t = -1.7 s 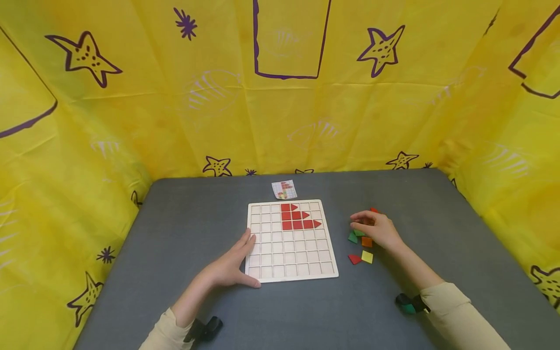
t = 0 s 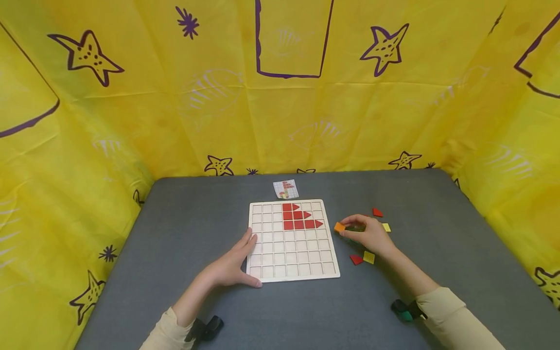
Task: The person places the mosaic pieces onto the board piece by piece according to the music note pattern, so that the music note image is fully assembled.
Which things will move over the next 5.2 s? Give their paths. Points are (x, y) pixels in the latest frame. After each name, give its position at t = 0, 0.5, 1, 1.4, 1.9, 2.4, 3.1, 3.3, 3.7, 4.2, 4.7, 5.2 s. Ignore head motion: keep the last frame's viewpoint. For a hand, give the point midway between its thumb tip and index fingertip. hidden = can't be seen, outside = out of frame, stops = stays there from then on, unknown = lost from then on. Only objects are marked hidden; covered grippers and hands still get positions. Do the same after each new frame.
orange square tile: (339, 227) (305, 231) (290, 235) stops
green square tile: (359, 231) (359, 231) (359, 231) (359, 231) (359, 231) (359, 231) (358, 231) (359, 232) (356, 231) (338, 232) (304, 241) (291, 246)
right hand: (339, 230) (304, 234) (289, 238) (287, 239) (300, 233) (335, 226) (358, 233) (357, 233) (356, 233) (338, 235) (304, 244) (291, 250)

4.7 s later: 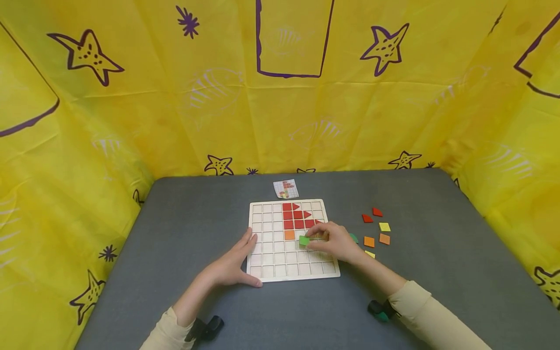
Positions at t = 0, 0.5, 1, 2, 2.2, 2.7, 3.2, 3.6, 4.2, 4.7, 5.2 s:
green square tile: (304, 241) (291, 246) stops
orange square tile: (369, 241) (369, 241) (369, 241) (369, 241) (369, 240) (369, 240) (362, 238) (337, 238) (298, 256) (291, 257) (291, 257)
right hand: (304, 244) (291, 249) (292, 250) (360, 242) (365, 242) (368, 243) (361, 242) (336, 242) (297, 260) (290, 262) (292, 262)

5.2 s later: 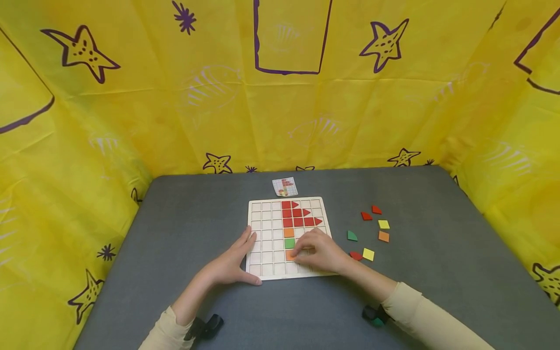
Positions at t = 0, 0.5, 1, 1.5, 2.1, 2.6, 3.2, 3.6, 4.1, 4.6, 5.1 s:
red quarter-circle tile: (355, 256) (355, 256) (355, 256) (350, 254) (348, 253) stops
right hand: (291, 260) (330, 251) (351, 260) (348, 259) (346, 258) (342, 256) stops

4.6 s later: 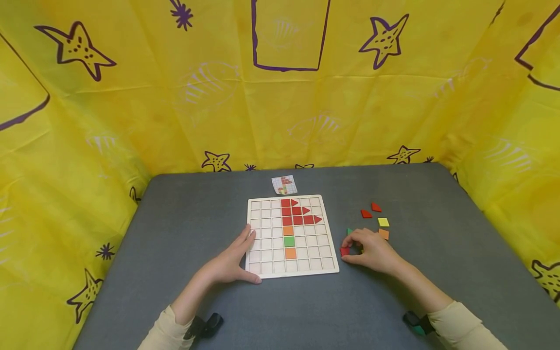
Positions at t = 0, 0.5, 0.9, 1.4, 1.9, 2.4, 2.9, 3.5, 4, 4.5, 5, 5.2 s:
red quarter-circle tile: (345, 251) (344, 250) (322, 251) (296, 264) (292, 264) stops
yellow square tile: (368, 252) (368, 252) (368, 252) (368, 252) (368, 252) (368, 252) (368, 252) (368, 252) (368, 253) (346, 249) (306, 251) (291, 254)
right hand: (342, 256) (340, 255) (318, 257) (292, 270) (285, 269) (285, 268) (312, 252) (358, 254) (365, 257) (343, 252) (301, 256) (287, 258)

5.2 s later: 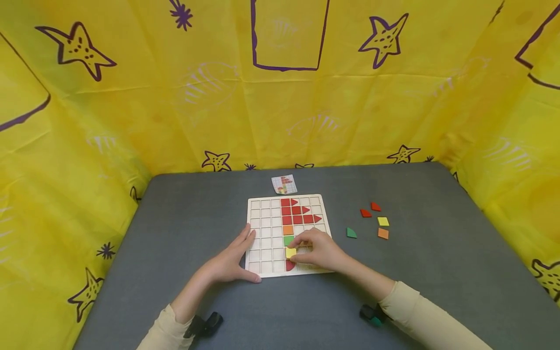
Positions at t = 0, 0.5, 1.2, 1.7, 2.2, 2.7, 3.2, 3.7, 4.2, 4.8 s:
yellow square tile: (291, 253) (279, 253) stops
yellow square tile: (383, 221) (383, 221) (383, 221) (383, 221) (383, 221) (383, 222) (381, 221) (352, 225) (307, 245) (279, 266)
right hand: (287, 257) (273, 256) (283, 248) (324, 236) (370, 226) (384, 223) (381, 223) (352, 229) (306, 249) (278, 271)

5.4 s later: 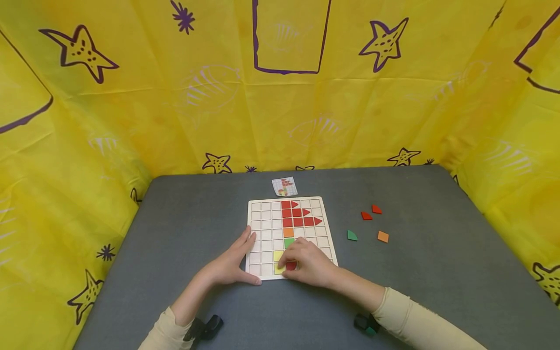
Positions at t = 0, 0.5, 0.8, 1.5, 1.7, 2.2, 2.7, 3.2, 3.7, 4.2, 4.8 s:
light orange square tile: (383, 237) (383, 237) (383, 237) (383, 237) (383, 237) (382, 236) (352, 237) (296, 244) (269, 255) stops
right hand: (278, 273) (277, 272) (279, 271) (343, 243) (368, 239) (383, 238) (353, 240) (295, 248) (266, 259) (269, 258) (336, 243)

